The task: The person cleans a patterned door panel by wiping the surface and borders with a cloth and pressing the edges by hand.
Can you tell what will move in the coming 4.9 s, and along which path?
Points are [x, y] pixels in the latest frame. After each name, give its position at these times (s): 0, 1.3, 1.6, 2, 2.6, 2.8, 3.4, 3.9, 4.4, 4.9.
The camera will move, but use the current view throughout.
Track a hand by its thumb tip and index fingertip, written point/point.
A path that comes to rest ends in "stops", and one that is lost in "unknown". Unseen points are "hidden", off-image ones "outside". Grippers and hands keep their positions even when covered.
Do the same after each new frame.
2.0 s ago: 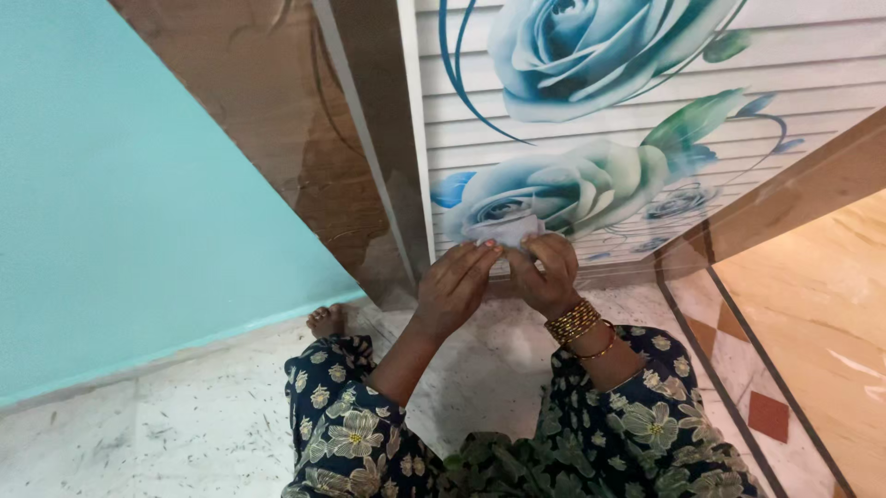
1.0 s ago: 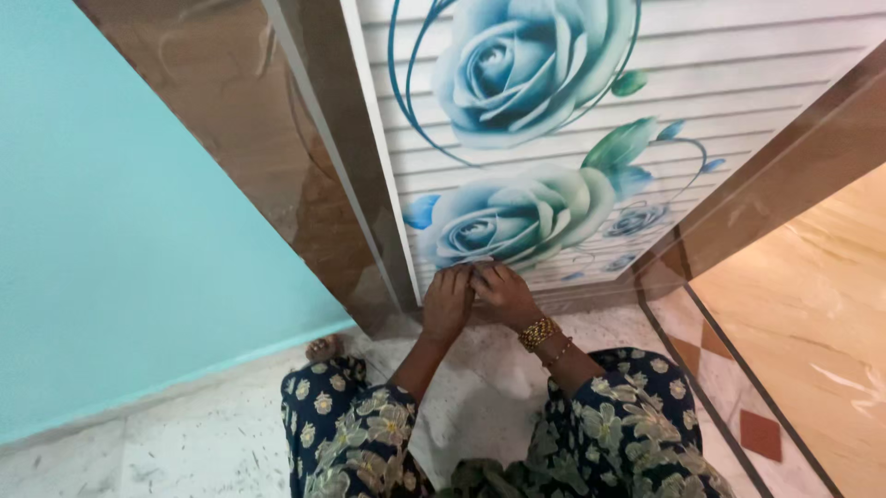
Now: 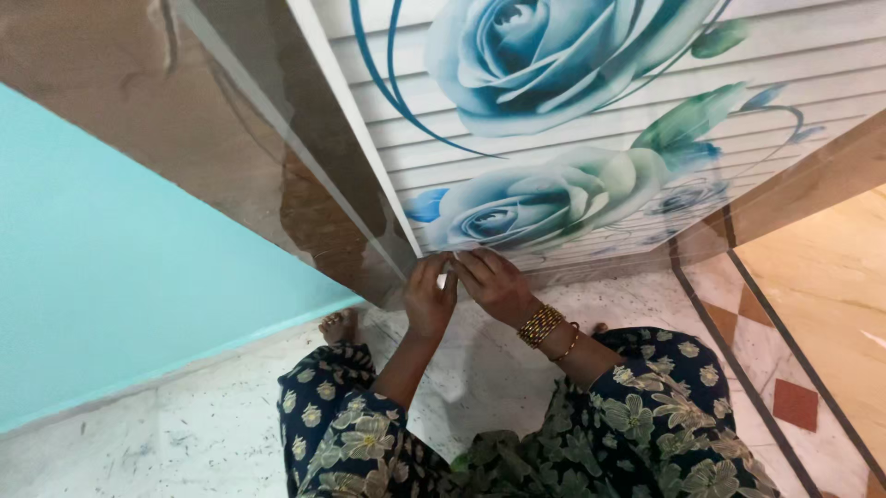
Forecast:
small white cloth: [447, 268] [401, 254] [414, 273] [434, 274] [358, 248] [344, 258] [385, 286] [433, 255] [523, 260] [482, 280]
left hand: [452, 268]/[445, 254] [397, 271]/[398, 254] [406, 288]/[404, 274] [427, 286]/[429, 272] [346, 265]/[348, 248] [337, 272]/[336, 257] [373, 297]/[373, 288] [435, 264]/[421, 245] [506, 263]/[521, 244] [466, 285]/[475, 275]
right hand: [466, 275]/[454, 257] [420, 275]/[404, 265] [426, 297]/[411, 281] [446, 295]/[434, 280] [374, 264]/[364, 260] [360, 271]/[346, 268] [396, 313]/[379, 298] [451, 274]/[435, 258] [526, 268]/[530, 251] [483, 289]/[483, 271]

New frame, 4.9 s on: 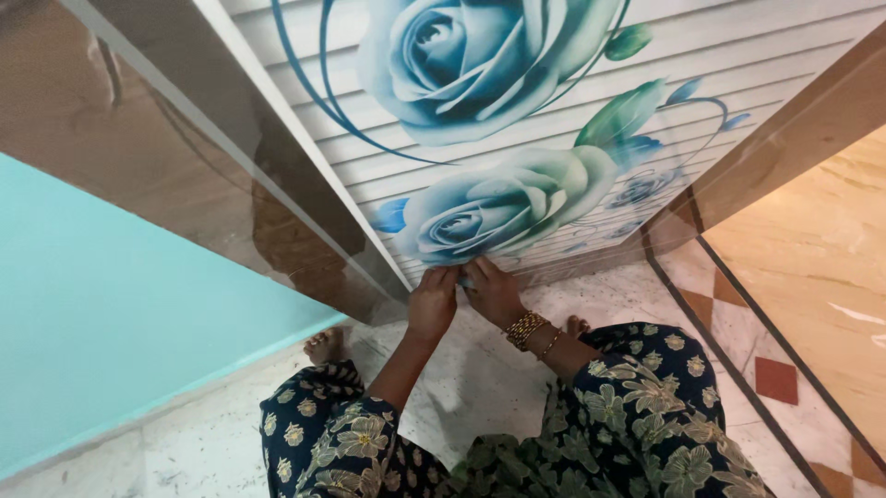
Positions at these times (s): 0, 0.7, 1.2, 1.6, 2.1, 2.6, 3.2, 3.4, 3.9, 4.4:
small white cloth: [465, 277] [482, 224] [547, 216] [515, 231] [557, 191] [631, 192] [610, 172] [695, 140] [528, 166] [504, 208]
left hand: [449, 283]/[457, 272] [466, 255]/[460, 232] [477, 264]/[483, 238] [464, 274]/[472, 252] [464, 261]/[471, 239] [468, 255]/[471, 240] [427, 249]/[427, 226] [401, 250]/[394, 228] [416, 254]/[408, 226] [419, 255]/[393, 228]
right hand: [467, 286]/[465, 268] [501, 234]/[497, 213] [561, 219]/[565, 204] [520, 244]/[525, 228] [555, 195]/[571, 185] [619, 207]/[638, 194] [580, 187]/[607, 177] [666, 147]/[711, 143] [517, 197]/[528, 162] [527, 213]/[501, 200]

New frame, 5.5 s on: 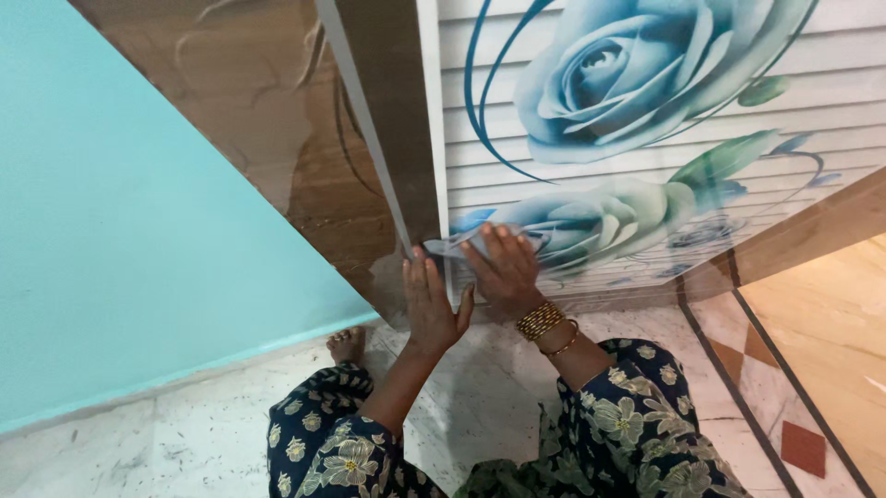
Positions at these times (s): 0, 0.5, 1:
small white cloth: [468, 243] [491, 227] [791, 192]
right hand: [477, 260]/[467, 241] [505, 238]/[484, 227] [765, 206]/[811, 178]

